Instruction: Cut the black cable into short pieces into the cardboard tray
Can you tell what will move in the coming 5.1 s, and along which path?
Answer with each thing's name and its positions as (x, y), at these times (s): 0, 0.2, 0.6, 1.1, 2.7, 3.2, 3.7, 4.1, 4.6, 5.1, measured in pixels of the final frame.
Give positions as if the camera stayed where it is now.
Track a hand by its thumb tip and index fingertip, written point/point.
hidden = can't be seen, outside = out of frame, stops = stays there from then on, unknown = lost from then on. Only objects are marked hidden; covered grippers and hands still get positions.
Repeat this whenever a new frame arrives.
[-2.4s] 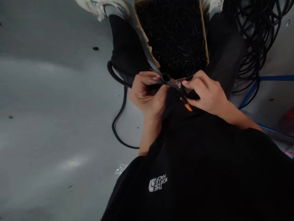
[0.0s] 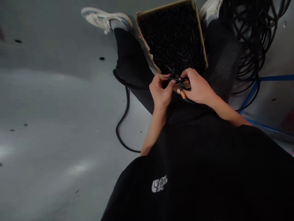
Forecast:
scissors with orange tag: (179, 80) (178, 80) (179, 82) (182, 91) (183, 72) (179, 77) (182, 77) (185, 85) (184, 91) (184, 77)
long black cable: (128, 101) (130, 101) (130, 102) (130, 102) (125, 95) (124, 102) (123, 99) (126, 100) (130, 101) (130, 102)
left hand: (175, 77)/(166, 80) (175, 77)/(165, 81) (173, 80)/(164, 82) (172, 94)/(166, 91) (177, 69)/(174, 66) (156, 59)/(158, 59) (171, 66)/(167, 66) (180, 82)/(176, 83) (169, 90)/(170, 89) (177, 70)/(177, 79)
right hand: (178, 90)/(179, 78) (177, 91)/(179, 80) (181, 91)/(180, 81) (186, 98)/(183, 88) (179, 74)/(184, 71) (184, 86)/(180, 76) (182, 87)/(183, 79) (180, 94)/(180, 81) (182, 101)/(183, 90) (178, 85)/(185, 80)

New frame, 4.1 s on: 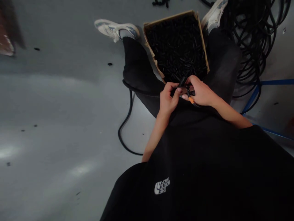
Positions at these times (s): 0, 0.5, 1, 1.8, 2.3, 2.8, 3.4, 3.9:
scissors with orange tag: (187, 89) (186, 95) (186, 82) (187, 79) (185, 78) (184, 79) (184, 83) (186, 85)
left hand: (182, 87)/(179, 87) (172, 95)/(173, 93) (180, 75)/(180, 84) (183, 74)/(180, 77) (168, 60)/(165, 62) (172, 63)/(170, 68) (177, 79)/(172, 82) (179, 79)/(175, 85)
right hand: (182, 98)/(182, 85) (184, 105)/(185, 94) (180, 90)/(187, 85) (179, 80)/(187, 78) (185, 85)/(185, 80) (185, 85)/(185, 80) (177, 88)/(183, 80) (179, 91)/(185, 83)

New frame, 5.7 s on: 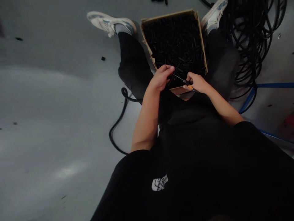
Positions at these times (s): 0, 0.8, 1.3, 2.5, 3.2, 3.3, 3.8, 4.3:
left hand: (175, 68)/(173, 71) (177, 77)/(173, 85) (181, 75)/(178, 78) (178, 67)/(173, 70) (178, 73)/(176, 82) (180, 73)/(177, 81) (181, 78)/(178, 80) (178, 69)/(176, 72)
right hand: (184, 88)/(186, 82) (182, 91)/(187, 85) (179, 81)/(185, 76) (183, 86)/(187, 81) (177, 88)/(184, 82) (177, 86)/(183, 81) (179, 84)/(185, 79) (183, 81)/(187, 78)

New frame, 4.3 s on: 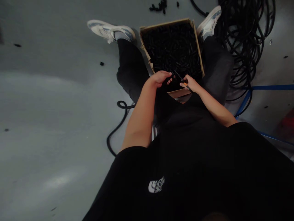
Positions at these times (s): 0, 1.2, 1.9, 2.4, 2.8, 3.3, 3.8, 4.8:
long black cable: (126, 113) (129, 110) (128, 112) (130, 111) (131, 111) (131, 110) (131, 111) (134, 112)
left hand: (176, 73)/(173, 75) (177, 74)/(174, 79) (178, 80)/(175, 81) (173, 71)/(169, 69) (175, 71)/(171, 71) (178, 75)/(175, 81) (178, 77)/(175, 84) (177, 76)/(174, 76)
right hand: (180, 85)/(184, 81) (177, 86)/(183, 81) (177, 85)/(186, 82) (181, 90)/(184, 85) (179, 88)/(185, 83) (175, 85)/(182, 81) (172, 85)/(182, 81) (177, 86)/(186, 83)

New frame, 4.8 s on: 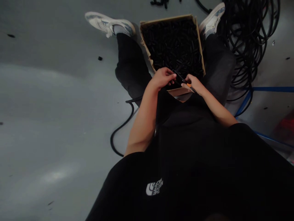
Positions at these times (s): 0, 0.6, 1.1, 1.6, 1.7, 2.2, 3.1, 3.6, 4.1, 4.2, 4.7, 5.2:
scissors with orange tag: (184, 80) (184, 82) (184, 80) (194, 78) (184, 86) (159, 98) (134, 107) stops
long black cable: (133, 110) (133, 109) (131, 111) (132, 109) (131, 111) (125, 114) (92, 117) (92, 111) (95, 111) (94, 109) (93, 108) (92, 109)
left hand: (178, 75)/(175, 74) (178, 76)/(176, 81) (178, 76)/(174, 77) (172, 83)/(168, 82) (176, 88)/(172, 88) (159, 94)/(157, 98) (125, 98)/(128, 101) stops
right hand: (178, 85)/(187, 82) (177, 87)/(185, 81) (177, 85)/(186, 81) (183, 79)/(191, 81) (177, 87)/(186, 84) (158, 112)/(155, 100) (170, 74)/(170, 64) (164, 82)/(159, 73) (170, 83)/(161, 76) (175, 85)/(165, 79) (167, 79)/(160, 72) (165, 83)/(159, 76)

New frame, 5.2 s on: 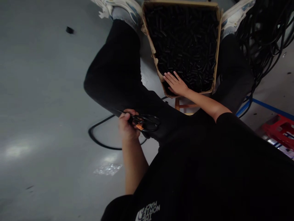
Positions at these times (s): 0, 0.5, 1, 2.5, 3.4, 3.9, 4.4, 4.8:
scissors with orange tag: (139, 120) (139, 120) (140, 119) (141, 119) (142, 117) stops
long black cable: (90, 132) (93, 133) (87, 138) (83, 140) (90, 145) (84, 148) (86, 148) (80, 153)
left hand: (127, 113)/(131, 115) (127, 112)/(131, 115) (131, 114)/(132, 114) (130, 110)/(132, 114) (132, 112)/(132, 113) (131, 111)/(132, 112) (131, 110)/(133, 110) (133, 111)/(134, 111)
right hand: (170, 87)/(163, 77) (164, 85)/(157, 79) (175, 87)/(172, 79) (172, 96)/(171, 96) unknown

